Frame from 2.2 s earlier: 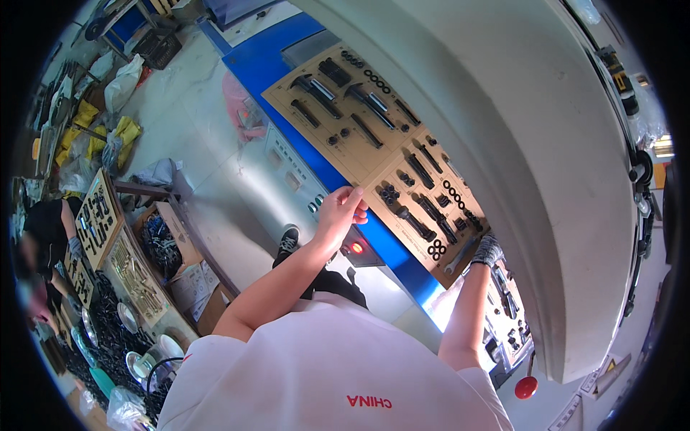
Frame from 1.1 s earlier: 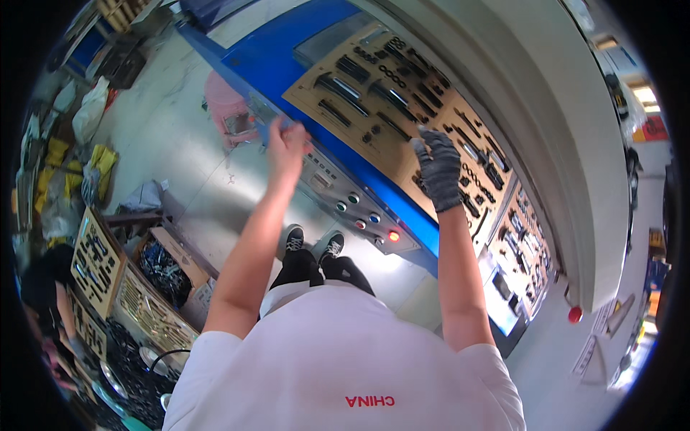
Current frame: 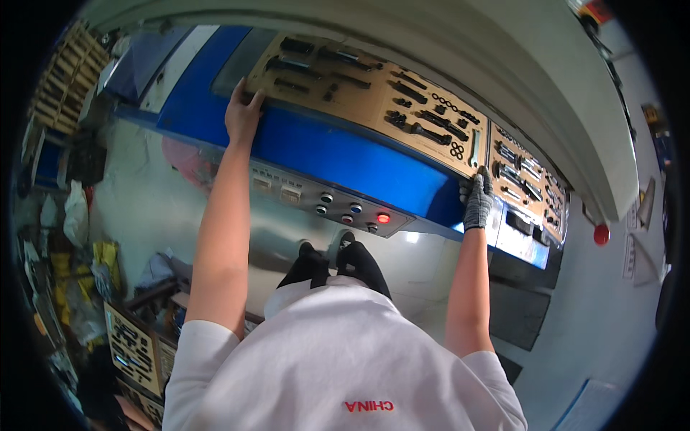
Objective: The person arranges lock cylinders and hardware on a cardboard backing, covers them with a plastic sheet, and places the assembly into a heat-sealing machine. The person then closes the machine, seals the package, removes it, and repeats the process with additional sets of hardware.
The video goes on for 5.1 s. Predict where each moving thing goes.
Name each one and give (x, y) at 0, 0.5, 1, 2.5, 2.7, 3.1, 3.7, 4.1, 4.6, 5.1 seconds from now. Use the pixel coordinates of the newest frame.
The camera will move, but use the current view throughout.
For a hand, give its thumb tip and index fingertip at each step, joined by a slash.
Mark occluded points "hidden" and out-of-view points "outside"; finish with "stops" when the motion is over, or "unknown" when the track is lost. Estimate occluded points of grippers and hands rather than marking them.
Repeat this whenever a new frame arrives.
cardboard backing with hardware set: (379, 97) (394, 91) (408, 87) (391, 69) stops
cardboard backing with hardware set: (528, 181) (528, 181) (528, 181) (528, 181) (528, 181) (516, 172) (581, 179) (574, 180) (571, 190) (597, 206)
black utility knife: hidden hidden hidden (542, 303) (553, 288) (565, 230) (569, 138) (555, 207) (559, 249) (568, 179)
left hand: (262, 92)/(244, 80) (269, 177)/(255, 168) (268, 298)/(269, 294) (473, 231)/(466, 221) (483, 191)/(471, 185) (462, 192)/(451, 187) (531, 262)/(528, 261) (551, 261)/(546, 257) (546, 261)/(545, 255) (594, 247)/(593, 244)
right hand: (479, 176)/(481, 168) (418, 51)/(420, 43) (378, 18)/(379, 12) (541, 303)/(544, 297) (553, 289)/(555, 284) (566, 227)/(567, 221) (565, 137)/(562, 133) (558, 204)/(553, 199) (564, 237)/(558, 239) (573, 176)/(567, 173)

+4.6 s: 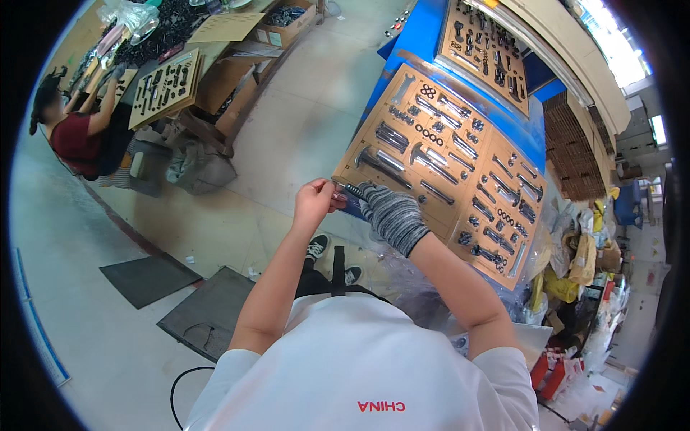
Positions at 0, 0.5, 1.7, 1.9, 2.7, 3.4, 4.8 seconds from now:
cardboard backing with hardware set: (453, 172) (455, 172) (450, 188) (453, 186) (449, 190) (438, 201) (442, 191)
black utility knife: (351, 191) (457, 249) (409, 88) (402, 84) (550, 185) (546, 186) (487, 141)
left hand: (331, 184)/(338, 190) (358, 249)/(363, 253) (387, 72)/(382, 81) (391, 75)/(386, 77) (371, 58)/(363, 58) (543, 172)/(539, 163) (466, 149)/(466, 128)
right hand: (371, 203)/(367, 192) (465, 254)/(464, 247) (416, 95)/(420, 99) (411, 93)/(415, 94) (550, 192)/(551, 190) (545, 190)/(545, 182) (485, 150)/(493, 134)

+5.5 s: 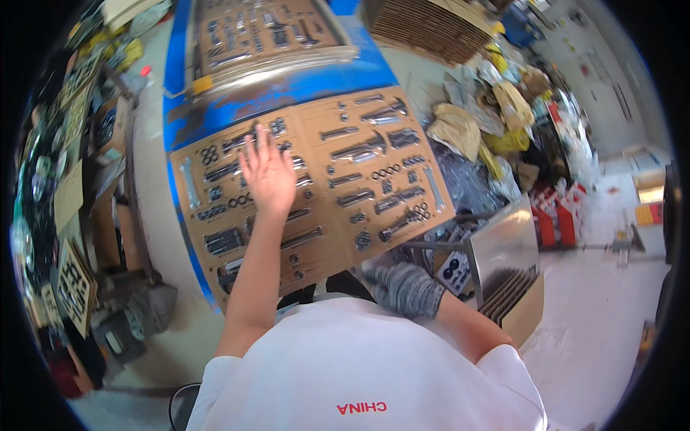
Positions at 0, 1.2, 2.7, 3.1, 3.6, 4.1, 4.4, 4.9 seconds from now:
cardboard backing with hardware set: (313, 189) (369, 164) (521, 318) (509, 316) (527, 313) stops
black utility knife: (364, 275) (436, 147) (550, 298) (545, 280) (455, 279) (255, 191) (261, 164) (280, 156)
left hand: (285, 152)/(269, 135) (301, 178)/(295, 172) (506, 351)/(497, 346) (504, 341)/(487, 343) (364, 296)/(363, 294) (196, 327)/(203, 319) (170, 281)/(178, 278) (144, 86)/(162, 84)
right hand: (370, 276)/(366, 266) (425, 156)/(426, 162) (547, 296)/(545, 298) (542, 282)/(542, 283) (457, 279)/(464, 263) (246, 209)/(248, 215) (252, 177)/(256, 173) (263, 161)/(266, 163)

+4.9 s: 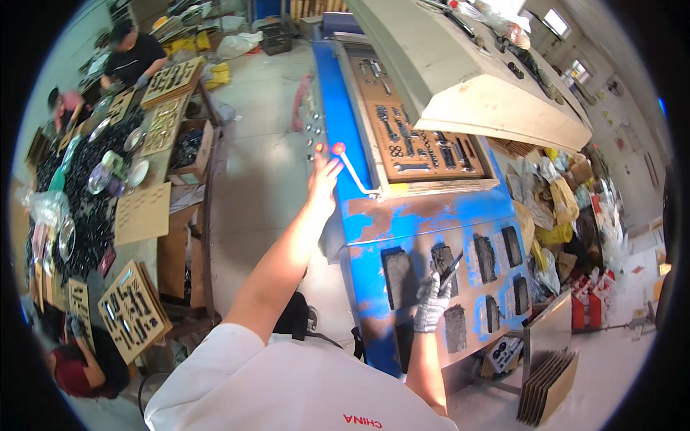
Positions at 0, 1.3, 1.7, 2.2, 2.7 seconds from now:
cardboard backing with hardware set: (410, 124) (380, 145) (379, 155) (430, 208) (452, 255)
black utility knife: (450, 272) hidden hidden (477, 293) (486, 379)
left hand: (324, 158)/(339, 163) (370, 86)/(377, 90) (368, 106)/(377, 111) (375, 170)/(380, 175) (408, 270)/(407, 281)
right hand: (435, 273)/(434, 273) (438, 242)/(436, 246) (445, 248)/(442, 254) (459, 283)/(461, 289) (467, 373)/(471, 377)

